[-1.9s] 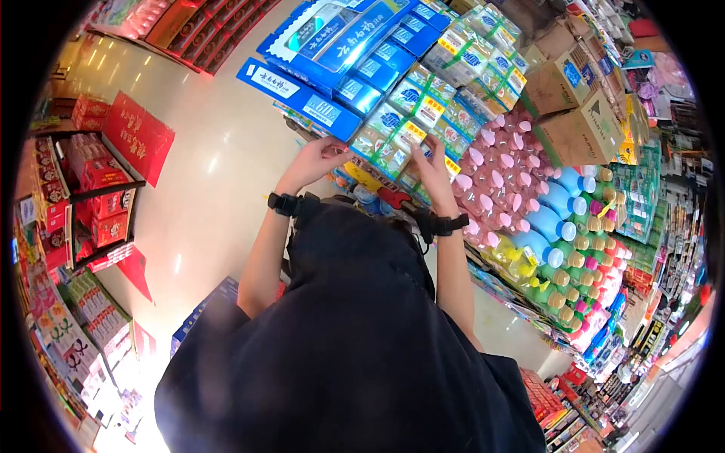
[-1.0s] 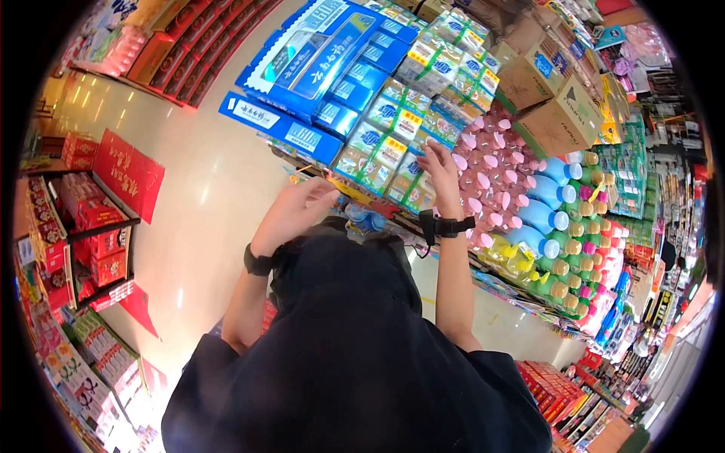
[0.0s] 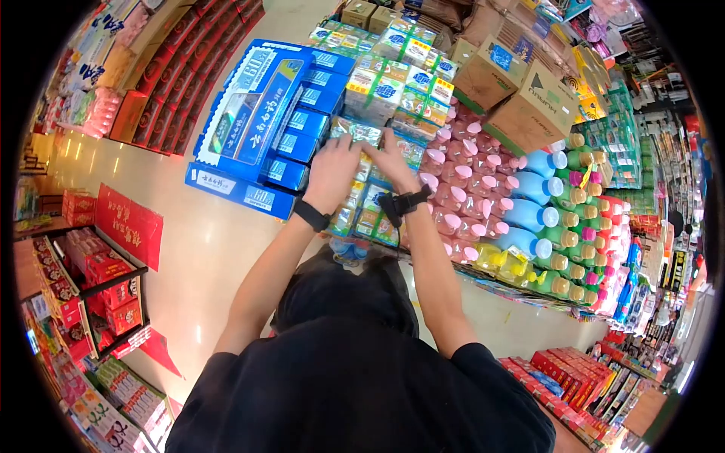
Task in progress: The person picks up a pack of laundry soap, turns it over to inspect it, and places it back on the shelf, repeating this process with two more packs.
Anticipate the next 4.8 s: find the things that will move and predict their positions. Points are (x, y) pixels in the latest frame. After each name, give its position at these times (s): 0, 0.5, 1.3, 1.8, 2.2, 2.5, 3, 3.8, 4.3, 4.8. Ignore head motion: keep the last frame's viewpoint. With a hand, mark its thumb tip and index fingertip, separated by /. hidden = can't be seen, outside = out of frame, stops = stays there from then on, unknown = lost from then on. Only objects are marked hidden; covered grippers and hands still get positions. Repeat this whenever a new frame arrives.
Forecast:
green-taped laundry soap multipack: (358, 144) (357, 146) (361, 148) (376, 155) (379, 155) (389, 158) (375, 215) (373, 263) (413, 324) (428, 373)
left hand: (354, 169)/(358, 148) (360, 168)/(355, 147) (363, 159)/(348, 138) (370, 131)/(364, 145) (372, 133)/(369, 145) (379, 133)/(378, 143) (348, 199)/(342, 189) (354, 250)/(349, 229) (422, 343)/(421, 318) (442, 399)/(444, 382)
right hand: (363, 143)/(376, 132) (372, 142)/(373, 135) (382, 146)/(391, 134) (404, 152)/(408, 143) (410, 154)/(411, 144) (425, 159)/(423, 145) (404, 213)/(415, 183) (403, 275)/(406, 249) (452, 359)/(453, 334) (455, 419)/(457, 397)

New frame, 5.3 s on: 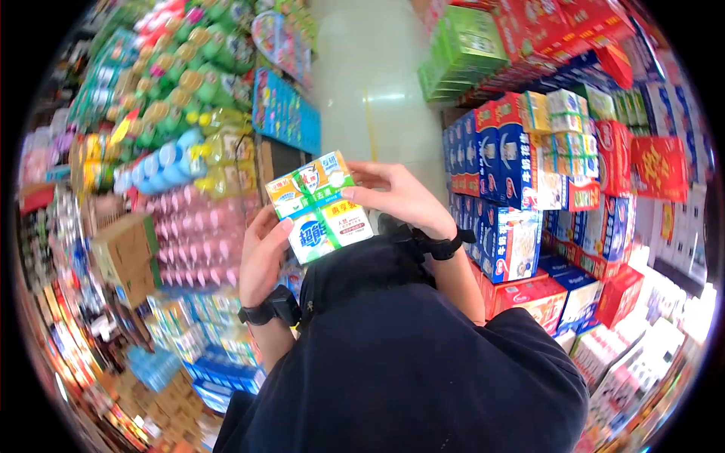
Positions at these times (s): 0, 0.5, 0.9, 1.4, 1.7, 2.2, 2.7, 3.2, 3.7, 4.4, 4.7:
green-taped laundry soap multipack: (319, 207) (312, 143) (325, 124) (375, 108) (443, 102) (535, 144) (543, 160) (539, 154) (535, 155) (543, 156) (541, 159)
left hand: (287, 221)/(291, 202) (280, 144)/(291, 137) (295, 116)/(307, 113) (343, 94)/(349, 96) (418, 81)/(417, 84) (532, 121)/(522, 127) (549, 149)/(537, 151) (540, 141)/(539, 143) (534, 137)/(532, 144) (539, 141)/(537, 147) (539, 146)/(536, 153)
right hand: (345, 194)/(342, 169) (336, 133)/(343, 118) (347, 115)/(356, 108) (404, 101)/(404, 100) (479, 106)/(470, 101) (556, 161)/(544, 157) (553, 176)/(543, 173) (548, 169)/(540, 174) (541, 170)/(538, 175) (550, 172)/(545, 177) (549, 176)/(543, 181)

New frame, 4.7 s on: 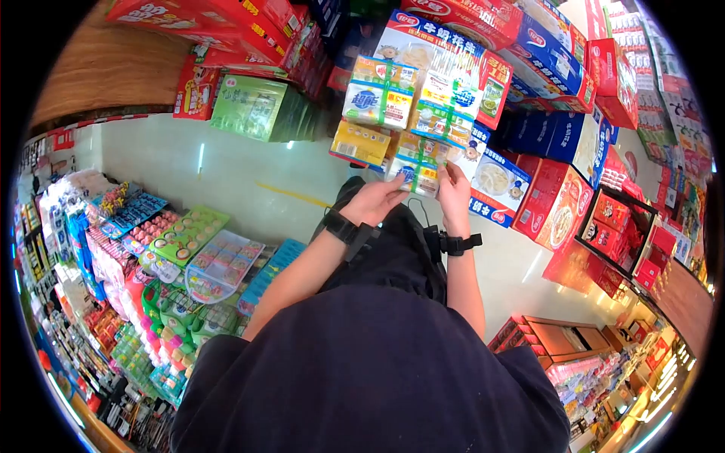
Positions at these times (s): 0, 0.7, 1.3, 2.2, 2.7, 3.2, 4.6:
left hand: (401, 175)/(408, 175) (374, 181)/(384, 183) (371, 90)/(367, 64) (297, 146)/(301, 141) (314, 239)/(312, 231) (308, 311)/(310, 298) (362, 376)/(362, 366)
right hand: (441, 166)/(444, 161) (456, 168)/(453, 167) (474, 174)/(479, 162) (493, 91)/(470, 80) (480, 98)/(460, 92) (485, 101)/(469, 91) (336, 72)/(337, 53)

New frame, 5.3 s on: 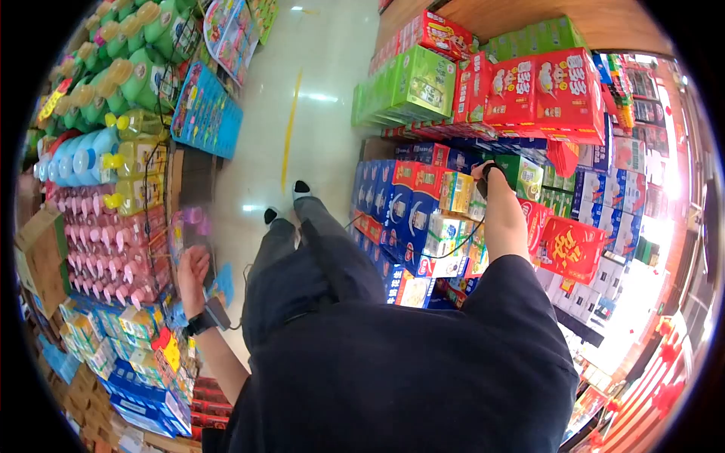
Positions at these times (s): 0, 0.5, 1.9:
left hand: (183, 253)/(194, 246) (174, 247)/(184, 241) (143, 317)/(148, 310)
right hand: (474, 181)/(478, 177) (488, 140)/(489, 143) (153, 214)/(160, 208)

